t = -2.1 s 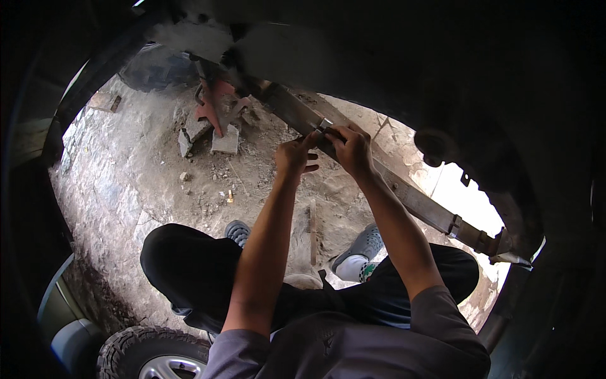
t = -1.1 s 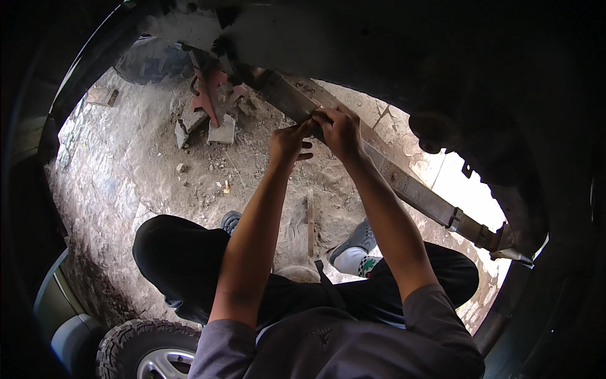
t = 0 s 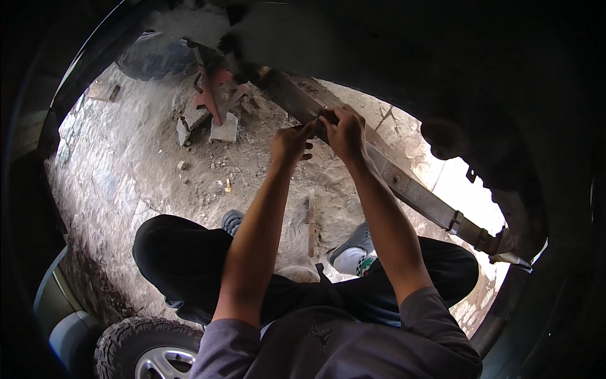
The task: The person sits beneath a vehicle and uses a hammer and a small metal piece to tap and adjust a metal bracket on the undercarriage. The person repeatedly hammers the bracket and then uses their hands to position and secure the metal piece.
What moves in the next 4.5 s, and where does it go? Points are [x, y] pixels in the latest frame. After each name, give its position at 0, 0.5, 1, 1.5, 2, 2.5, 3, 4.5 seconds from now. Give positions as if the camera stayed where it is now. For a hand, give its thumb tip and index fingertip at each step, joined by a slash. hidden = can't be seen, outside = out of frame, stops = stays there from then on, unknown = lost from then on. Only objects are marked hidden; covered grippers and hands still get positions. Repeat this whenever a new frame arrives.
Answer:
folded piece of brown sandpaper: [320, 121] [317, 122] [317, 125] [316, 124] [319, 129] [317, 124] [320, 126] [330, 148]
left hand: [314, 122]/[312, 134] [313, 123]/[312, 129] [315, 123]/[313, 129] [313, 123]/[310, 130] [315, 124]/[312, 133] [313, 122]/[311, 134] [312, 121]/[311, 133] [326, 147]/[327, 141]
right hand: [322, 117]/[327, 110] [321, 119]/[320, 114] [323, 119]/[321, 114] [322, 121]/[322, 112] [328, 123]/[329, 117] [323, 118]/[324, 113] [327, 123]/[329, 118] [337, 149]/[336, 142]

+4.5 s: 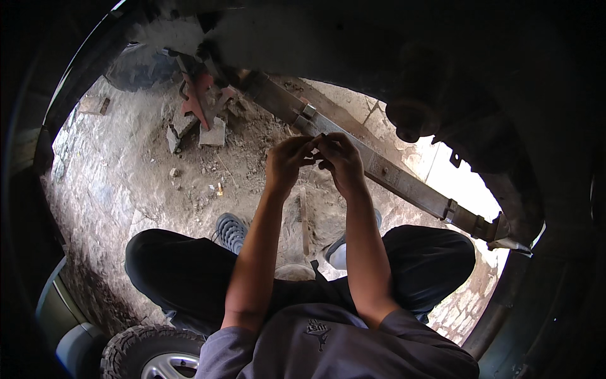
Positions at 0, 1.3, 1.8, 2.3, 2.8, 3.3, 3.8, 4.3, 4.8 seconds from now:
wooden-handled wire brush: [305, 223] [305, 223] [305, 223] [305, 223] [305, 223] [305, 223] [304, 221] [309, 203] [314, 141]
folded piece of brown sandpaper: [315, 145] [302, 124] [303, 127] [306, 126] [306, 126] [307, 187] [274, 201] [260, 181] [269, 165]
left hand: [311, 144]/[312, 138] [299, 128]/[288, 126] [297, 128]/[294, 128] [300, 127]/[297, 128] [302, 126]/[298, 128] [303, 171]/[310, 177] [269, 190]/[270, 188] [251, 167]/[254, 163] [262, 155]/[266, 147]
right hand: [322, 145]/[321, 138] [300, 111]/[304, 108] [307, 118]/[308, 113] [314, 118]/[313, 114] [311, 119]/[312, 113] [314, 187]/[316, 184] [303, 234]/[315, 222] [302, 225]/[311, 208] [309, 153]/[327, 129]

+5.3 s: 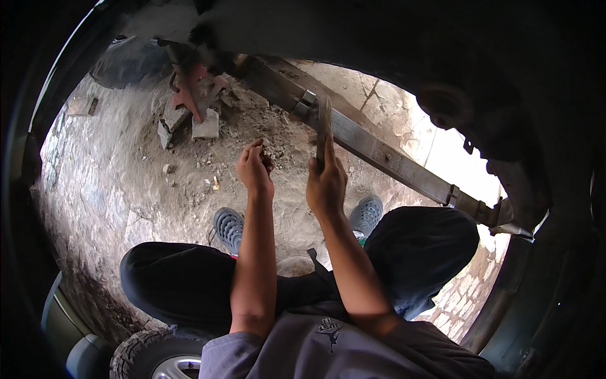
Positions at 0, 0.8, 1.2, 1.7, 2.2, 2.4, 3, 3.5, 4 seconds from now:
wooden-handled wire brush: [322, 140] [334, 107] [336, 102] [313, 200] [342, 204] stops
folded piece of brown sandpaper: [263, 154] [273, 154] [277, 153] [264, 168] [290, 171] [289, 168] [296, 156] [320, 150] [296, 154]
left hand: [257, 147]/[261, 139] [265, 142]/[270, 135] [262, 147]/[276, 140] [256, 169]/[265, 162] [293, 182]/[294, 162] [293, 182]/[292, 159] [292, 169]/[291, 149] [296, 156]/[291, 144] [281, 144]/[284, 136]
right hand: [312, 159]/[333, 133] [324, 114]/[345, 93] [321, 108]/[339, 89] [301, 210]/[311, 189] [294, 179]/[295, 171] [293, 172]/[295, 165] [299, 169]/[308, 154] [318, 164]/[321, 151] [307, 164]/[316, 147]

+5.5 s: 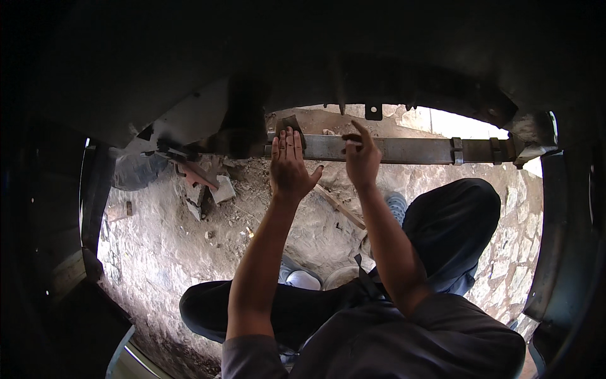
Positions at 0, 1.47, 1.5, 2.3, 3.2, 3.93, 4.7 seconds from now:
folded piece of brown sandpaper: [290, 131] [284, 137] [284, 136] [282, 145] [284, 133] [289, 149] [284, 135]
left hand: [318, 168]/[296, 133] [296, 175]/[291, 136] [295, 175]/[291, 137] [284, 182]/[290, 144] [287, 164]/[290, 129] [288, 187]/[291, 151] [286, 170]/[288, 134]
right hand: [353, 143]/[354, 123] [347, 131]/[358, 142] [347, 130]/[358, 141] [349, 129]/[360, 140] [349, 130]/[357, 140] [351, 130]/[358, 138] [345, 130]/[354, 140]

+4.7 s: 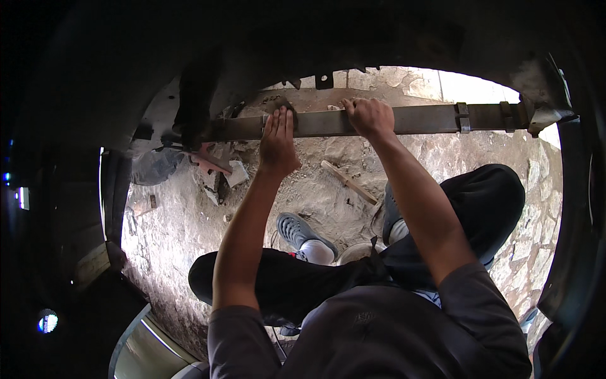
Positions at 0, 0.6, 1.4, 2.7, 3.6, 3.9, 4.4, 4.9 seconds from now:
folded piece of brown sandpaper: [283, 114] [284, 110] [287, 129] [289, 138] [286, 115] [287, 120] [294, 123] [293, 127]
left hand: [288, 148]/[287, 112] [290, 137]/[288, 107] [289, 152]/[288, 127] [283, 160]/[294, 139] [300, 158]/[292, 115] [302, 161]/[293, 119] [303, 163]/[296, 124] [297, 153]/[297, 125]

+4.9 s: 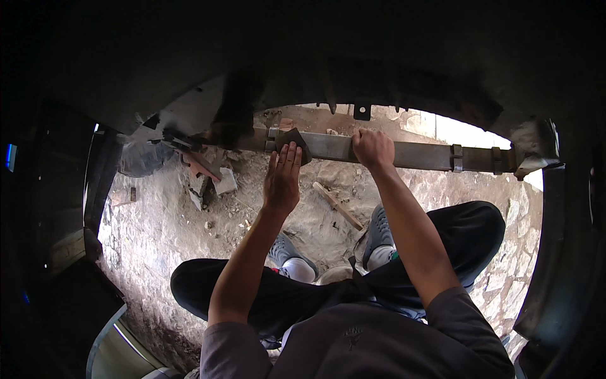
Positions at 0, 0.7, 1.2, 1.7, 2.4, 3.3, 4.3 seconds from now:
folded piece of brown sandpaper: [293, 145] [284, 133] [290, 128] [293, 126] [290, 129] [286, 133] [289, 128]
left hand: [292, 171]/[297, 144] [285, 156]/[291, 133] [292, 153]/[294, 130] [295, 149]/[297, 129] [294, 158]/[297, 129] [287, 159]/[293, 136] [292, 160]/[292, 129]

